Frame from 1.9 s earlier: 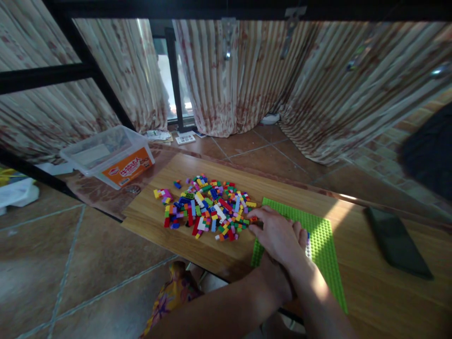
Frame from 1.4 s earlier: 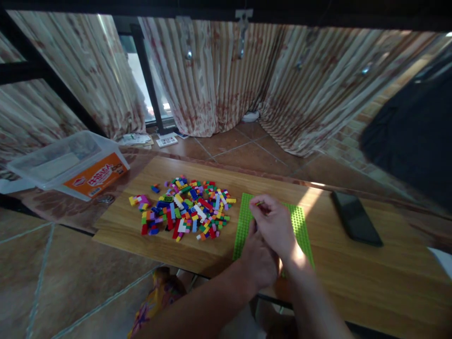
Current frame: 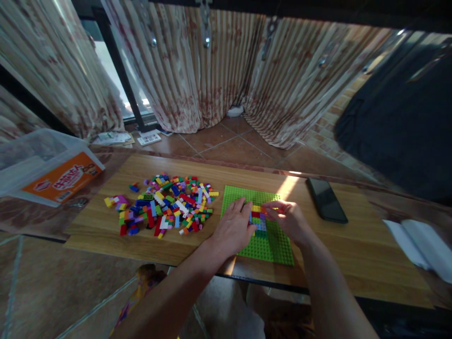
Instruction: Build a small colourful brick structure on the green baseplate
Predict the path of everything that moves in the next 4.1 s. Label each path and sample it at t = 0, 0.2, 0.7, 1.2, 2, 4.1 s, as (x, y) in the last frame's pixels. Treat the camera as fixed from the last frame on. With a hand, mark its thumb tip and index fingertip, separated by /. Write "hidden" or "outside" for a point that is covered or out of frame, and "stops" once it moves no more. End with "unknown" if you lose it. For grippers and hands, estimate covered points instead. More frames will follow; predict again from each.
left hand: (255, 226)/(251, 204) (255, 226)/(254, 205) (258, 227)/(261, 210) (261, 228)/(263, 210) (249, 217)/(249, 202) unknown

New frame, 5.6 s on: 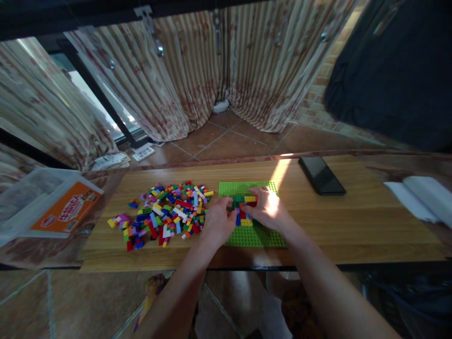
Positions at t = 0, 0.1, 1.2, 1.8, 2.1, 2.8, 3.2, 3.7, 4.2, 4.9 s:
blue brick: hidden hidden hidden hidden (174, 195) (235, 202) (236, 204) (236, 207) (240, 203) (235, 203)
left hand: (234, 211)/(234, 203) (234, 211)/(234, 203) (199, 195)/(202, 190) (170, 205)/(172, 196) (171, 194)/(170, 190) (231, 202)/(236, 203) (233, 202)/(238, 201) (235, 204)/(240, 202) (228, 204)/(232, 202) (231, 207)/(233, 203)
right hand: (243, 206)/(247, 191) (243, 206)/(247, 191) (244, 205)/(248, 197) (245, 201)/(248, 196) (247, 193)/(249, 195) (236, 208)/(235, 200) (235, 211)/(233, 205) (235, 214)/(233, 207) (238, 210)/(238, 202) (237, 209)/(237, 199)

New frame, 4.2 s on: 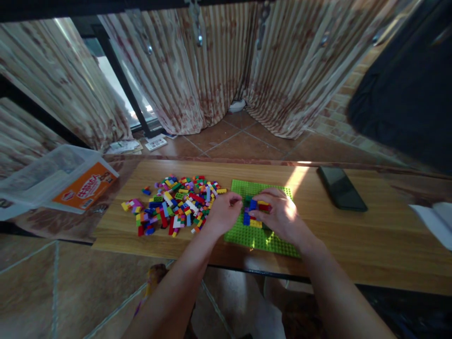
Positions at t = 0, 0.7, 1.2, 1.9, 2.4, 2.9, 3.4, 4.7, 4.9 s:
left hand: (240, 203)/(244, 202) (243, 206)/(246, 203) (247, 207)/(247, 205) (247, 207)/(246, 206) (248, 215)/(247, 203) (254, 215)/(246, 200) (256, 210)/(246, 200) (174, 202)/(182, 194) (175, 202)/(181, 196)
right hand: (250, 211)/(251, 203) (250, 210)/(250, 199) (261, 201)/(257, 198) (255, 201)/(249, 197) (275, 198)/(271, 202) (271, 197)/(268, 204) (268, 198)/(268, 206) (266, 198)/(267, 204) (264, 198)/(266, 204)

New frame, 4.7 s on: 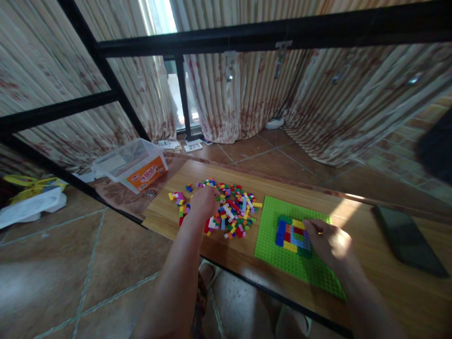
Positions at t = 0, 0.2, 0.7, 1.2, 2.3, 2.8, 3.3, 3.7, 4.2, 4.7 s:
lime green brick: hidden hidden (270, 207) (303, 218) (294, 224) (290, 225) stops
left hand: (213, 202)/(219, 197) (213, 202)/(218, 199) (266, 207)/(268, 214) (286, 214)/(283, 225) (280, 220)/(281, 222) (280, 220)/(282, 222) (280, 222)/(282, 223) (280, 222)/(282, 223) (271, 213)/(273, 214) (283, 227)/(283, 225)
right hand: (305, 223)/(304, 229) (303, 222)/(303, 229) (302, 216)/(297, 213) (304, 224)/(300, 217) (291, 227)/(293, 222) (292, 220)/(292, 218) (290, 220)/(291, 219) (290, 220)/(291, 220) (294, 218)/(291, 220) (293, 219)/(291, 221)

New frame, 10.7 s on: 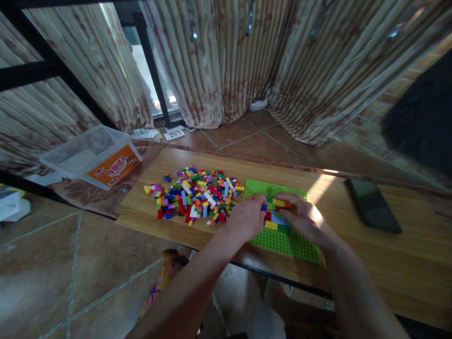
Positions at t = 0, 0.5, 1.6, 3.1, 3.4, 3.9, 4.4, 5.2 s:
right hand: (280, 209)/(273, 199) (279, 208)/(274, 199) (278, 208)/(274, 200) (277, 210)/(269, 198) (274, 209)/(267, 198) (271, 208)/(266, 197) stops

